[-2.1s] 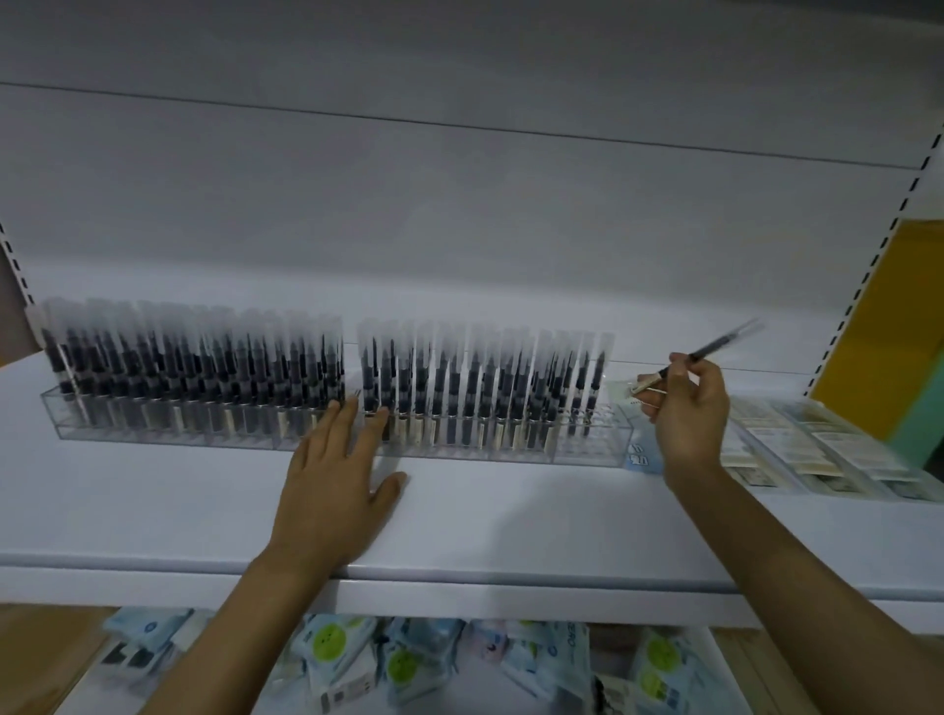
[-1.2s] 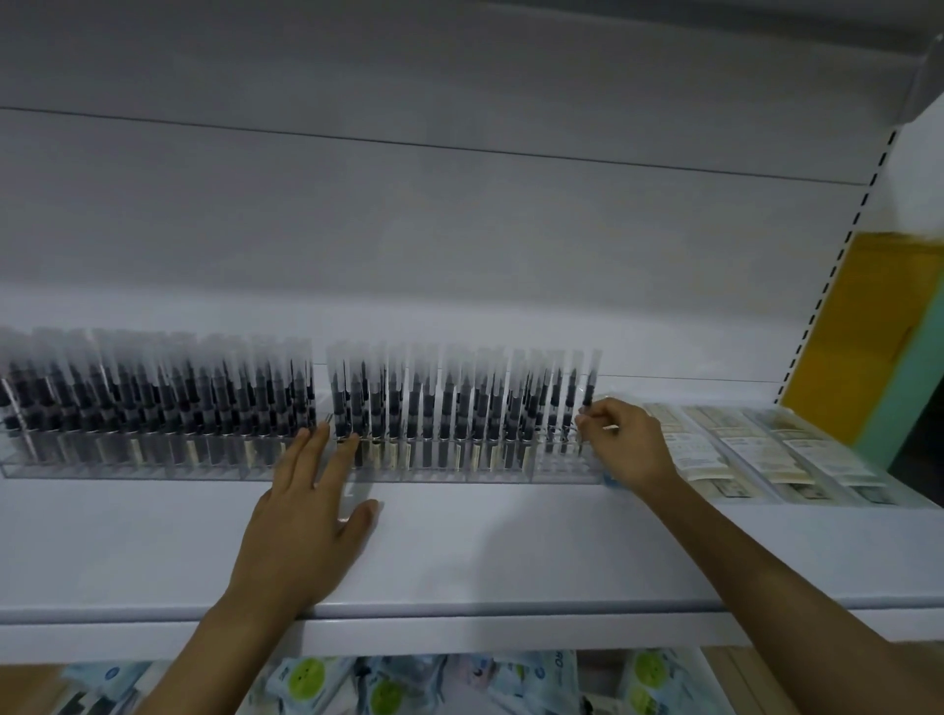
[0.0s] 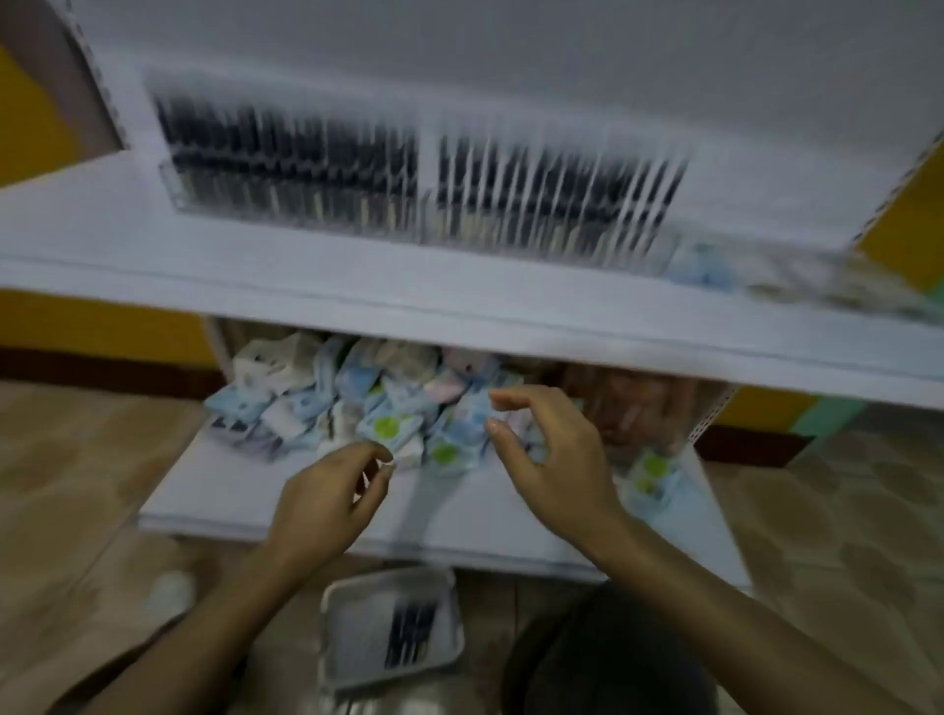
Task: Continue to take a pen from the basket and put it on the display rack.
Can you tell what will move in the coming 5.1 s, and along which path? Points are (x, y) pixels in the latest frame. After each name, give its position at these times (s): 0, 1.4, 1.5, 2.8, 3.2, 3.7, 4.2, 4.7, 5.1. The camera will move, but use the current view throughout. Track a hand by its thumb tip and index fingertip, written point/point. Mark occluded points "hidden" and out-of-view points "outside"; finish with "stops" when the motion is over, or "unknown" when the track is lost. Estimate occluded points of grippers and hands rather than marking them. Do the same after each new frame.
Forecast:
bunch of black pens: (411, 631) (406, 632) (403, 631) (406, 493) (446, 409) (444, 288) (567, 208) (580, 211) (577, 210)
black pen with clear cap: hidden hidden hidden hidden hidden (516, 276) (694, 165) (645, 169) (615, 200)
left hand: (390, 468)/(393, 461) (401, 633)/(385, 630) (407, 636)/(385, 630) (435, 496)/(451, 509) (484, 415)/(500, 422) (487, 303)/(506, 296) (587, 225)/(594, 224) stops
right hand: (490, 414)/(489, 395) (420, 634)/(415, 637) (417, 632)/(408, 640) (407, 475)/(393, 493) (465, 379)/(452, 396) (494, 293)/(486, 283) (673, 178)/(681, 147) (636, 176)/(649, 170) (614, 208)/(621, 196)

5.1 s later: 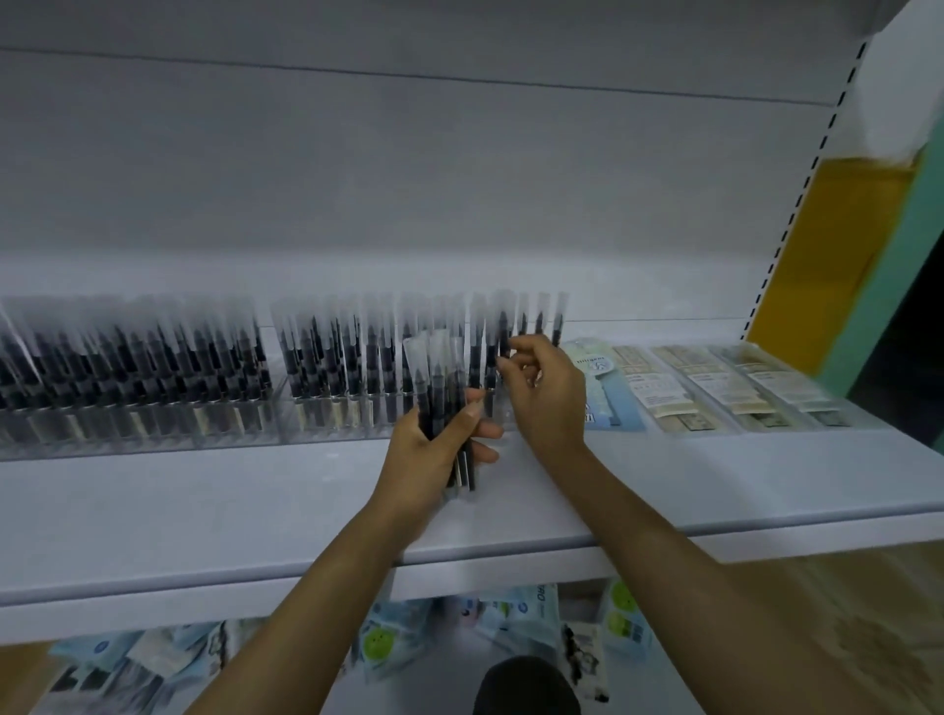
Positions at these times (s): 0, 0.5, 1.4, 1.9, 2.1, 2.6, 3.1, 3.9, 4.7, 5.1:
bunch of black pens: (443, 405) (443, 404) (452, 409) (455, 411) (450, 409) (452, 406) (464, 402) stops
black pen with clear cap: hidden hidden hidden hidden (491, 374) (571, 299) (523, 335) (526, 351) hidden hidden
black pen with clear cap: hidden hidden hidden hidden hidden hidden hidden hidden (521, 369) (614, 323)
left hand: (476, 404)/(484, 391) (472, 402)/(483, 390) (484, 410)/(494, 395) (490, 410)/(503, 397) (490, 411)/(504, 400) (489, 413)/(496, 413) (496, 418)/(498, 408) (492, 421)/(495, 412) (491, 415)/(503, 412) (490, 412)/(502, 409)
right hand: (503, 358)/(509, 342) (498, 355)/(509, 356) (502, 360)/(508, 357) (479, 394)/(475, 400) (497, 362)/(491, 371) (567, 300)/(581, 289) (530, 343)/(532, 319) (524, 362)/(531, 352) (510, 372)/(501, 367) (611, 323)/(629, 318)

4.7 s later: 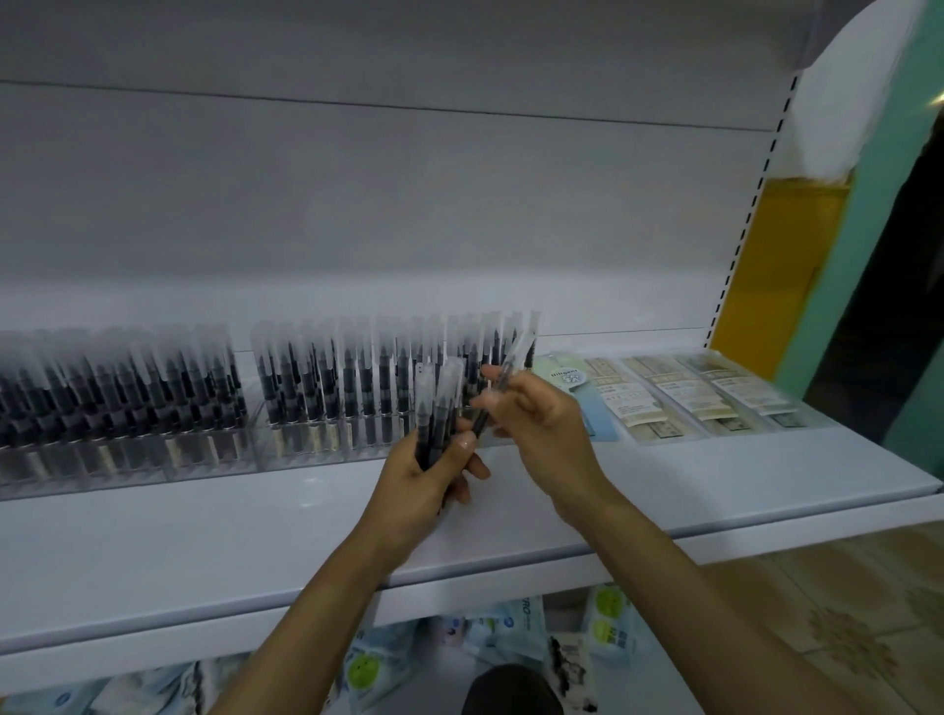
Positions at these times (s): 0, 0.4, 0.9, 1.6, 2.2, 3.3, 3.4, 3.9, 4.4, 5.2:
black pen with clear cap: (497, 389) (584, 340) (539, 335) (516, 370) (513, 368) hidden hidden hidden hidden hidden
black pen with clear cap: hidden hidden hidden hidden hidden (560, 337) (579, 324) (557, 347) (539, 355) (532, 369)
right hand: (487, 392)/(477, 387) (581, 340)/(597, 335) (539, 338)/(548, 317) (512, 371)/(521, 365) (526, 359)/(536, 353) (548, 342)/(568, 312) (566, 329)/(595, 312) (552, 357)/(565, 331) (536, 369)/(544, 348) (525, 374)/(535, 368)

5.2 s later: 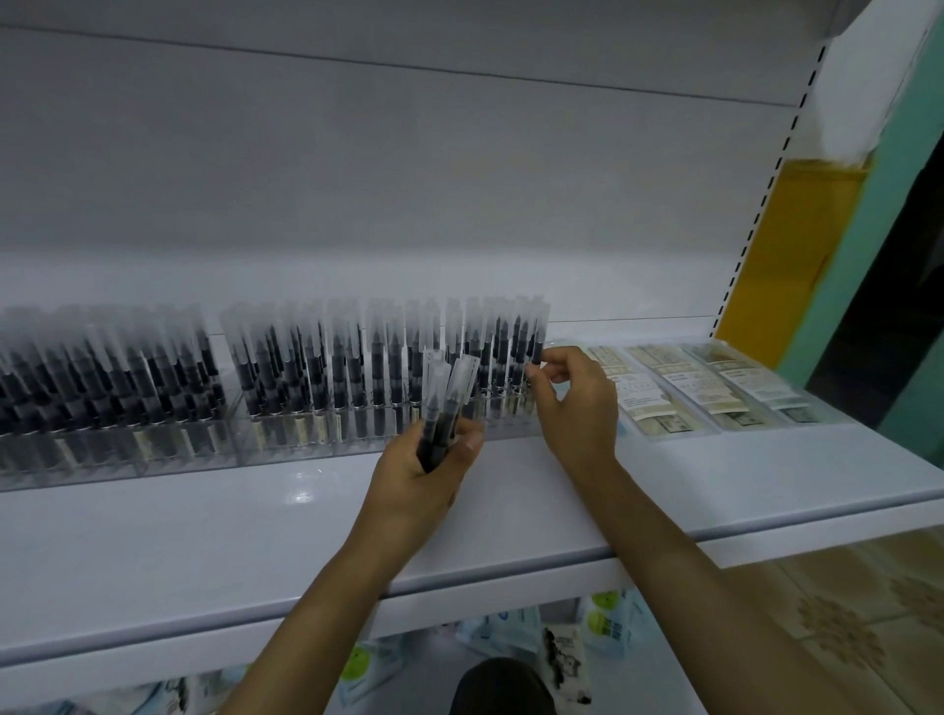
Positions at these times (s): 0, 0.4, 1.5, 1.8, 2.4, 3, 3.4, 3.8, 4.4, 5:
bunch of black pens: (441, 420) (440, 421) (438, 390) (440, 387) (413, 390) (426, 380) (427, 380) (429, 383) (425, 409) (433, 403)
black pen with clear cap: hidden hidden (476, 386) (487, 398) (536, 313) (491, 362) (488, 362) (485, 361) hidden hidden
black pen with clear cap: hidden hidden hidden hidden hidden hidden hidden hidden (468, 387) (574, 310)
left hand: (473, 430)/(475, 432) (484, 437)/(479, 443) (455, 421)/(465, 403) (449, 415)/(467, 412) (425, 401)/(446, 410) (431, 405)/(453, 419) (435, 407)/(455, 419) (435, 402)/(460, 426) (457, 420)/(479, 411) (446, 417)/(465, 425)
right hand: (528, 364)/(539, 357) (538, 342)/(532, 356) (469, 403)/(467, 402) (487, 401)/(485, 401) (536, 317)/(546, 309) (483, 377)/(493, 365) (480, 378)/(493, 373) (477, 377)/(490, 372) (464, 388)/(462, 413) (576, 314)/(573, 318)

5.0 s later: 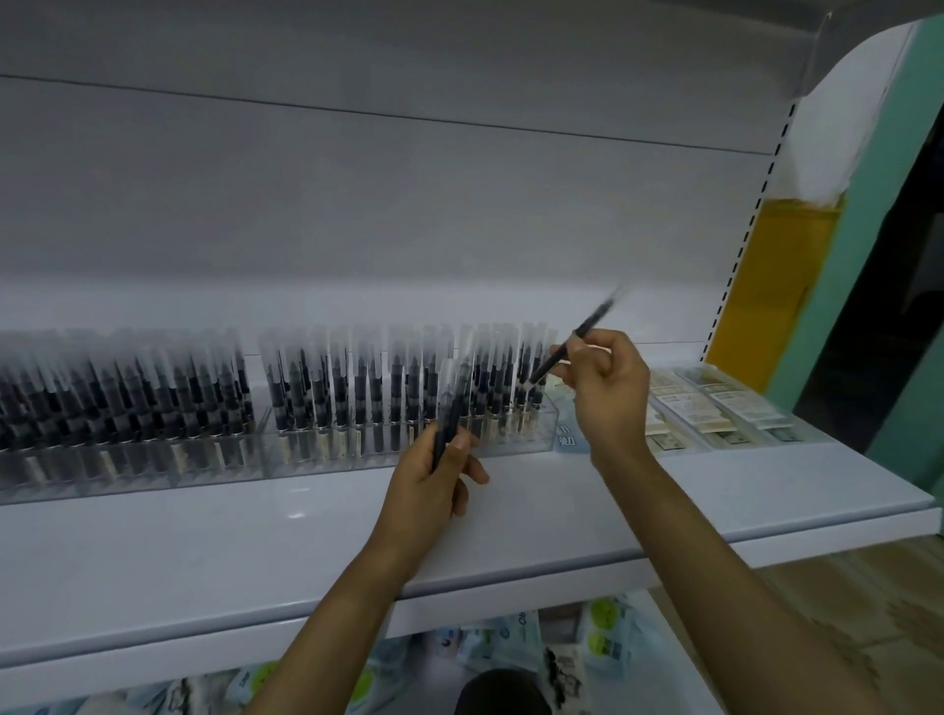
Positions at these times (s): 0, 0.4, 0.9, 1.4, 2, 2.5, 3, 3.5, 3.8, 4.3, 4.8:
black pen with clear cap: (577, 336) (520, 383) (515, 383) (519, 385) (518, 385) hidden hidden hidden hidden hidden hidden
black pen with clear cap: hidden hidden hidden hidden hidden (497, 403) (507, 392) (569, 333) (575, 343) (555, 358) (530, 383)
black pen with clear cap: hidden hidden hidden hidden hidden hidden (481, 435) (472, 433) (463, 423) (471, 436) (475, 429)
left hand: (461, 432)/(478, 439) (465, 432)/(481, 441) (470, 432)/(487, 440) (466, 434)/(484, 441) (471, 430)/(483, 439) (464, 428)/(484, 457) (489, 460)/(490, 448) (479, 449)/(486, 454) (452, 434)/(483, 440) (475, 447)/(481, 438) (475, 446)/(483, 433)
right hand: (579, 339)/(576, 343) (516, 383)/(521, 389) (507, 394)/(519, 397) (511, 394)/(517, 392) (510, 397)/(517, 395) (482, 415)/(476, 419) (497, 404)/(507, 399) (563, 339)/(568, 310) (569, 348)/(576, 337) (549, 362)/(559, 353) (518, 394)/(534, 387)

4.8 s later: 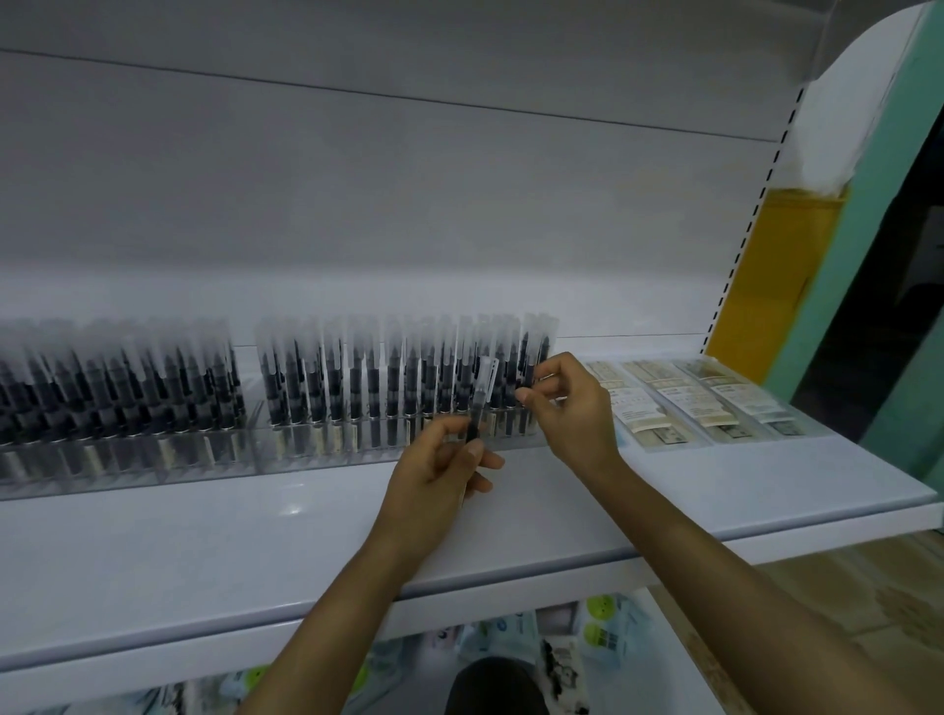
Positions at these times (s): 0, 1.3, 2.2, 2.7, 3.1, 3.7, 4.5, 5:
black pen with clear cap: (475, 423) (537, 413) (554, 368) (546, 380) (546, 377) (545, 378) (549, 385) (549, 385)
left hand: (475, 441)/(483, 428) (256, 481)/(256, 440) (269, 474)/(277, 429) stops
right hand: (518, 387)/(535, 380) (537, 407)/(534, 400) (556, 374)/(557, 361) (539, 384)/(550, 388) (534, 384)/(553, 371) (546, 373)/(549, 376) (524, 304)/(521, 292) (509, 324)/(509, 317)

